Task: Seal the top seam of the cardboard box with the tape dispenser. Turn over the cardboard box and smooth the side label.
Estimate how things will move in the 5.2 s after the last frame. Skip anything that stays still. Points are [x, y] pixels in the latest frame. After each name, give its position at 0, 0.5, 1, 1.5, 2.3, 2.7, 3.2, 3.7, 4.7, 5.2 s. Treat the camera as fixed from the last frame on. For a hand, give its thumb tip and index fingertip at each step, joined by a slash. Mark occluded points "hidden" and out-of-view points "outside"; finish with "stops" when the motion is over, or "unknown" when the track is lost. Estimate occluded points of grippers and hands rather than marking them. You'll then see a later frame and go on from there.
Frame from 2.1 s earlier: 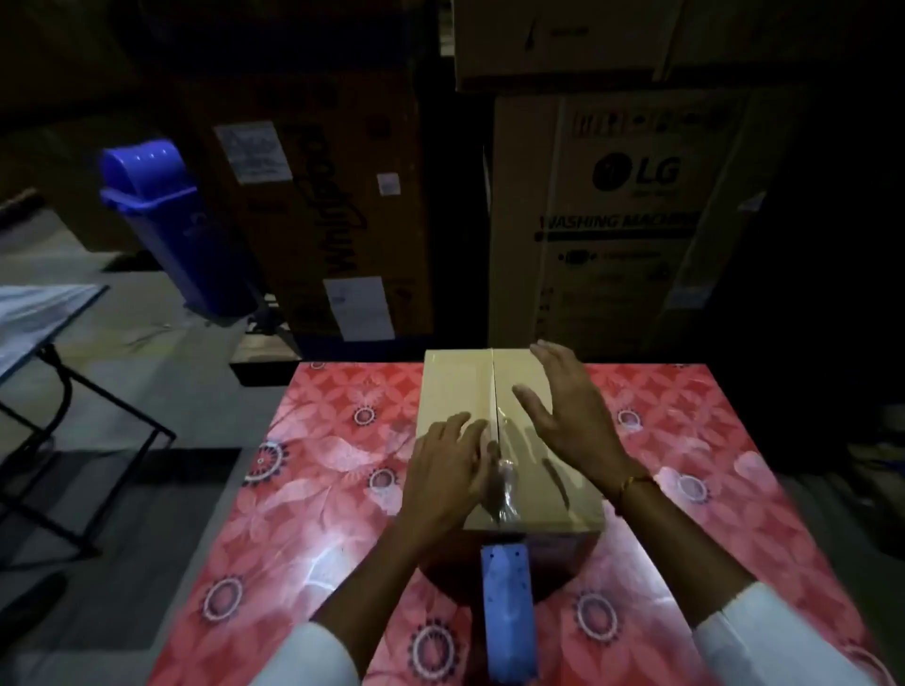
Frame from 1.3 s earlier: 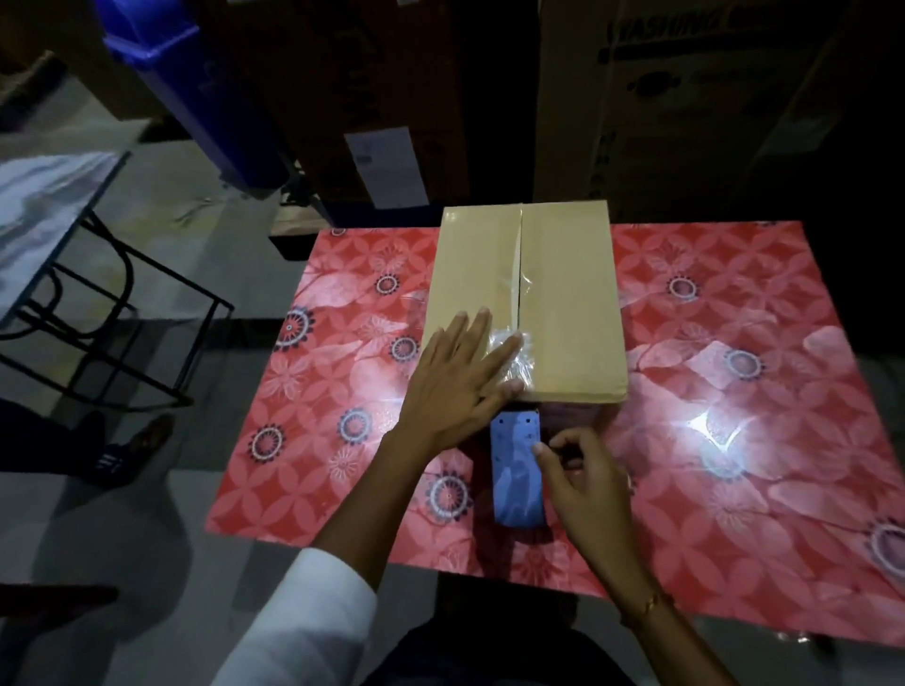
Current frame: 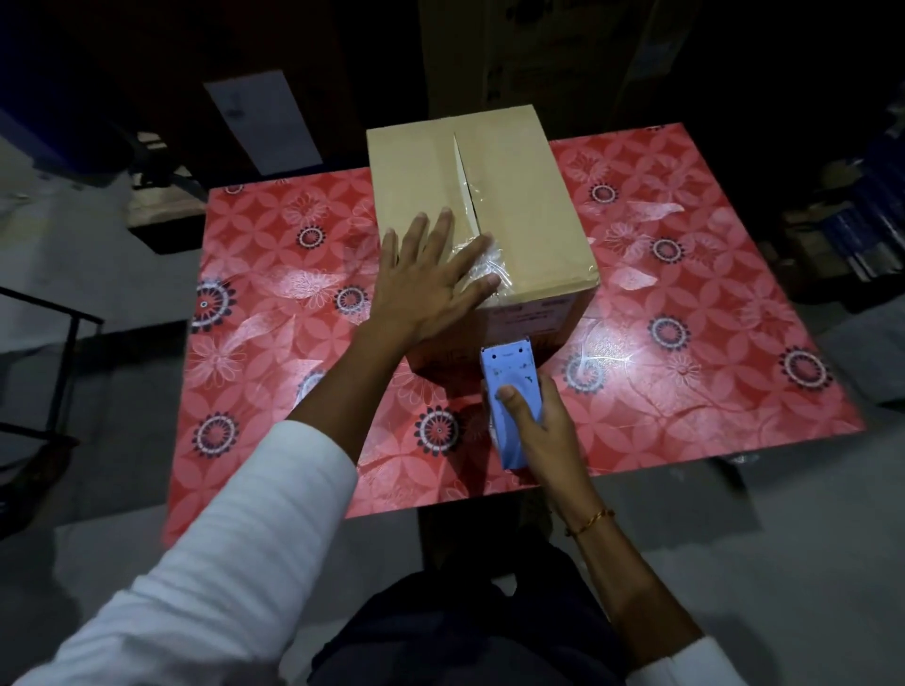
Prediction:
blue tape dispenser with tape roll: [512, 403] [507, 405] [509, 409] [511, 417] [514, 421] [515, 422] [517, 406] [547, 437] [639, 321] [617, 329]
left hand: [491, 276]/[483, 231] [493, 279]/[484, 234] [491, 278]/[484, 232] [493, 278]/[484, 233] [491, 277]/[485, 233] [493, 278]/[484, 233] [493, 279]/[485, 234] [493, 277]/[485, 232] [488, 265]/[471, 223] [458, 241]/[439, 221]
right hand: [506, 392]/[513, 368] [500, 396]/[511, 363] [501, 393]/[506, 371] [504, 399]/[506, 382] [514, 405]/[511, 385] [515, 408]/[512, 390] [510, 362]/[508, 391] [566, 394]/[547, 401] [654, 305]/[649, 304] [649, 262]/[639, 267]

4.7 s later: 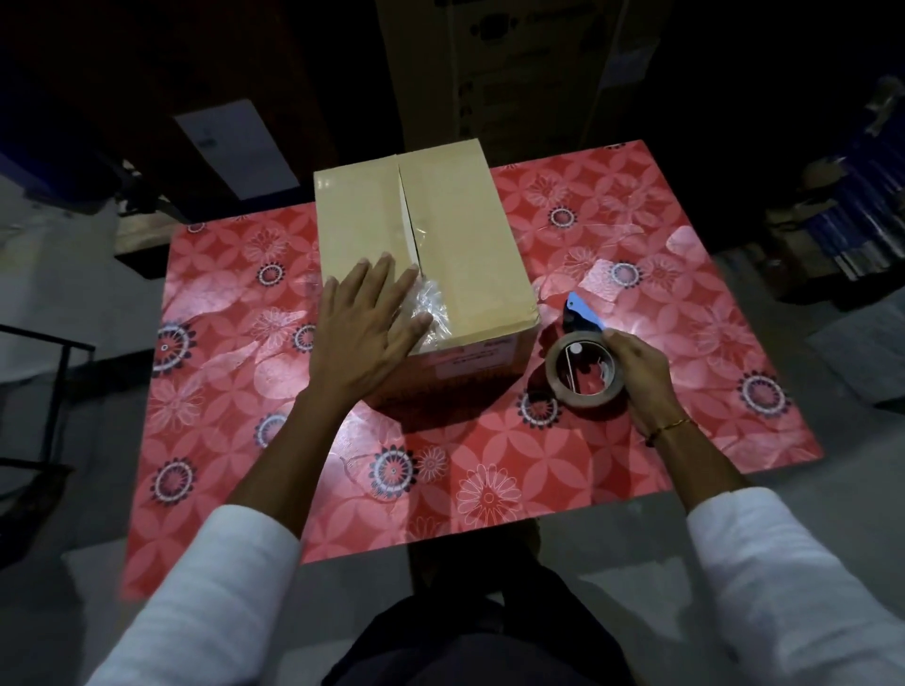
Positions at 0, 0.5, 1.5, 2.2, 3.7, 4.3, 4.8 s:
brown cardboard box: [424, 269] [424, 269] [421, 262] [424, 237] [415, 245] [414, 251] [418, 257]
blue tape dispenser with tape roll: [584, 358] [560, 371] stops
left hand: [421, 313]/[408, 268] [390, 291]/[375, 269] [287, 153]/[270, 130] [366, 111]/[339, 135] [361, 139]/[354, 131] [388, 184]/[358, 127] [376, 157]/[345, 159]
right hand: [603, 338]/[597, 338] [590, 299]/[585, 302] [406, 112]/[458, 147] [399, 99]/[451, 117] [386, 135]/[454, 137] [415, 128]/[456, 141] [409, 149]/[456, 147]

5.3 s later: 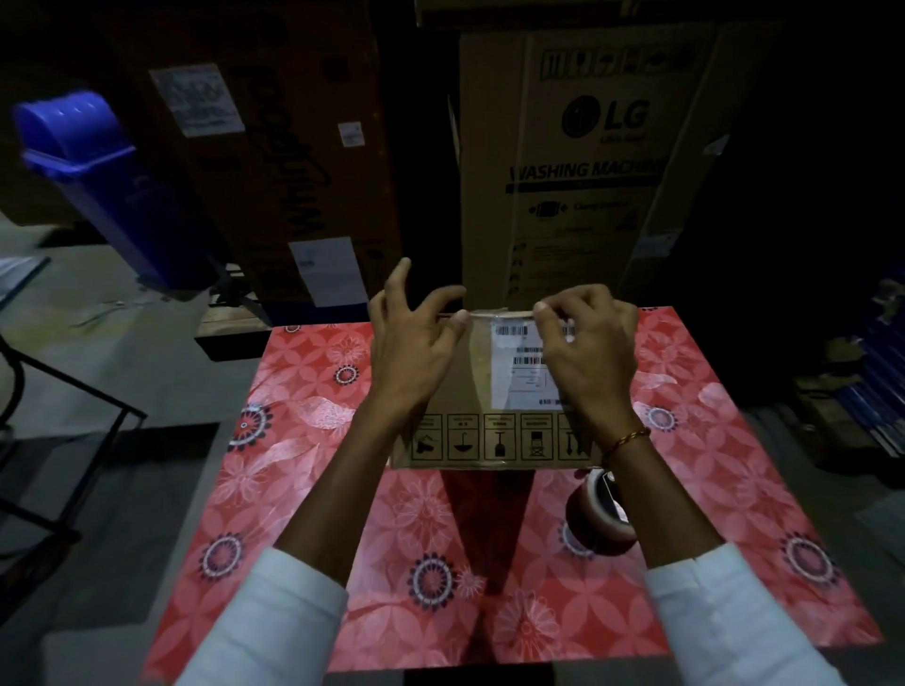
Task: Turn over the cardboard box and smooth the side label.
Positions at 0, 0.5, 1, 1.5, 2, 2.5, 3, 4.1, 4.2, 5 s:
brown cardboard box: [496, 392] [494, 420] [485, 393] stops
blue tape dispenser with tape roll: [602, 508] [602, 508] [602, 508] [602, 508] [618, 483] [634, 443] [587, 350] [507, 395] [505, 393] [504, 370]
left hand: [465, 313]/[463, 287] [419, 347]/[426, 359] [413, 404]/[418, 375] [426, 405]/[417, 385] [557, 387]/[561, 394] [572, 376]/[577, 381] [531, 321]/[548, 332] [485, 355]/[497, 358] [487, 351]/[494, 351] [504, 341]/[494, 335]
right hand: [543, 305]/[539, 312] [574, 350]/[569, 350] [564, 396]/[557, 369] [573, 411]/[564, 396] [630, 494]/[637, 465] [639, 442]/[636, 440] [585, 361]/[570, 352] [508, 345]/[503, 345] [505, 342]/[499, 343] [497, 314]/[496, 318]

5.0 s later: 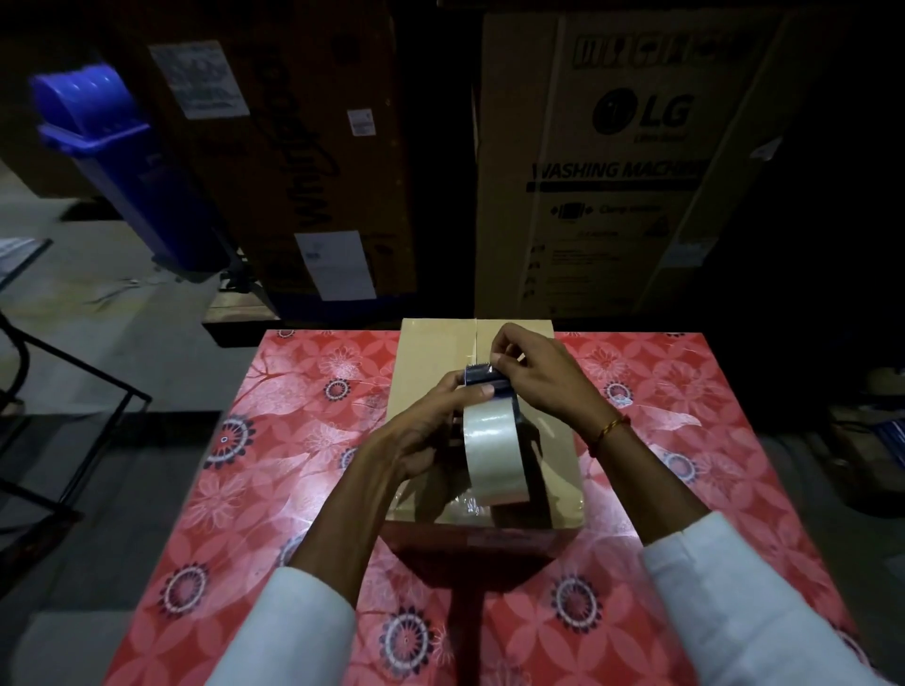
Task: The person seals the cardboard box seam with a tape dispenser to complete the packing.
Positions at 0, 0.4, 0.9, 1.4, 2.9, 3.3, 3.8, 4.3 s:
blue tape dispenser with tape roll: [493, 436] [506, 439] [491, 436] [513, 431] stops
left hand: [500, 391]/[492, 374] [496, 374]/[500, 383] [484, 366]/[490, 372] stops
right hand: [496, 353]/[494, 356] [501, 343]/[502, 348] [503, 347]/[513, 349] [530, 344]/[525, 328] [518, 362]/[513, 359] [517, 362]/[513, 356] [524, 363]/[512, 368] [522, 361]/[515, 365]

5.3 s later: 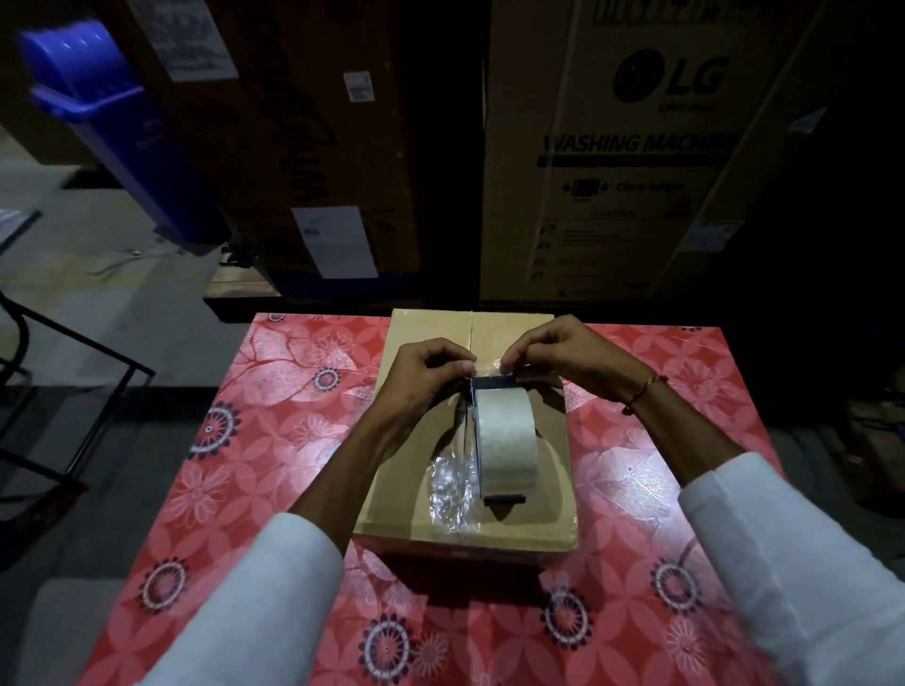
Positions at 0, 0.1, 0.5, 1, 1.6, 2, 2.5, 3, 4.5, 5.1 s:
blue tape dispenser with tape roll: [503, 438] [504, 439] [502, 436] [504, 434] [503, 432] [505, 427] [504, 426] [504, 427] [501, 430] [485, 457]
left hand: [469, 367]/[476, 361] [464, 366]/[474, 357] [489, 350]/[491, 366] [483, 361]/[485, 372] [479, 354]/[484, 367] [484, 363]/[484, 371] [489, 360]/[488, 369] [495, 350]/[493, 363] [470, 375]/[465, 377] [454, 380]/[461, 384]
right hand: [523, 357]/[510, 367] [522, 358]/[509, 367] [524, 354]/[511, 366] [519, 355]/[506, 361] [495, 352]/[495, 363] [497, 355]/[496, 361] [497, 356]/[496, 367] [501, 349]/[494, 361] [503, 417]/[495, 381] [490, 438]/[482, 411]

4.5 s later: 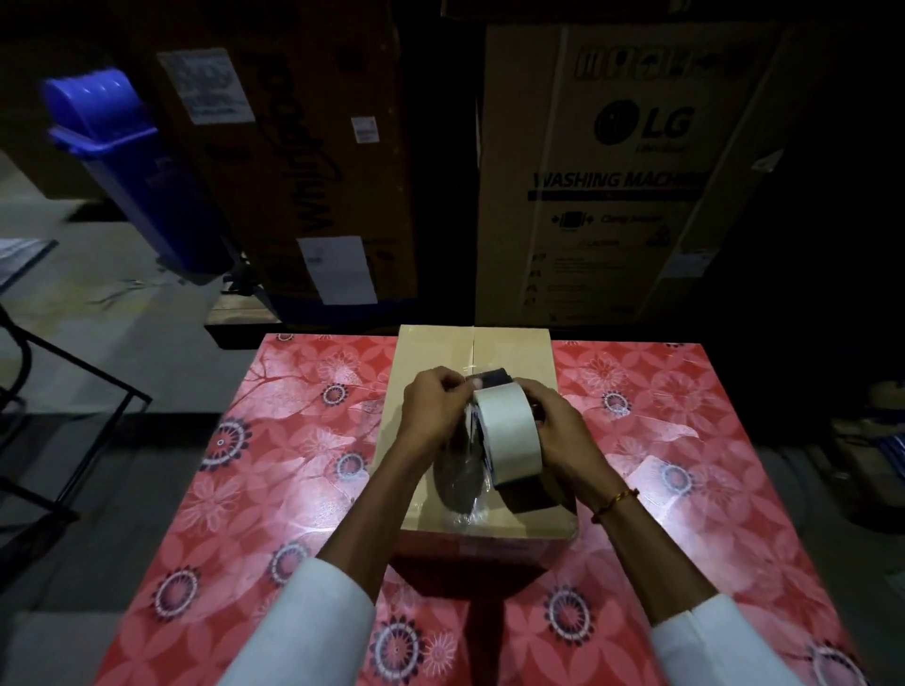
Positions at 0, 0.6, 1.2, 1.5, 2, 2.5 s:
blue tape dispenser with tape roll: [505, 429] [492, 451] [492, 452] [524, 471] [618, 527] [689, 533]
left hand: [476, 379]/[471, 382] [463, 381]/[469, 385] [470, 360]/[469, 360] [525, 383]/[527, 374] [588, 433]/[593, 430] [654, 457]/[660, 465]
right hand: [507, 416]/[499, 383] [495, 433]/[488, 410] [507, 435]/[504, 415] [542, 454]/[539, 426] [633, 508]/[624, 480] [689, 514]/[694, 490]

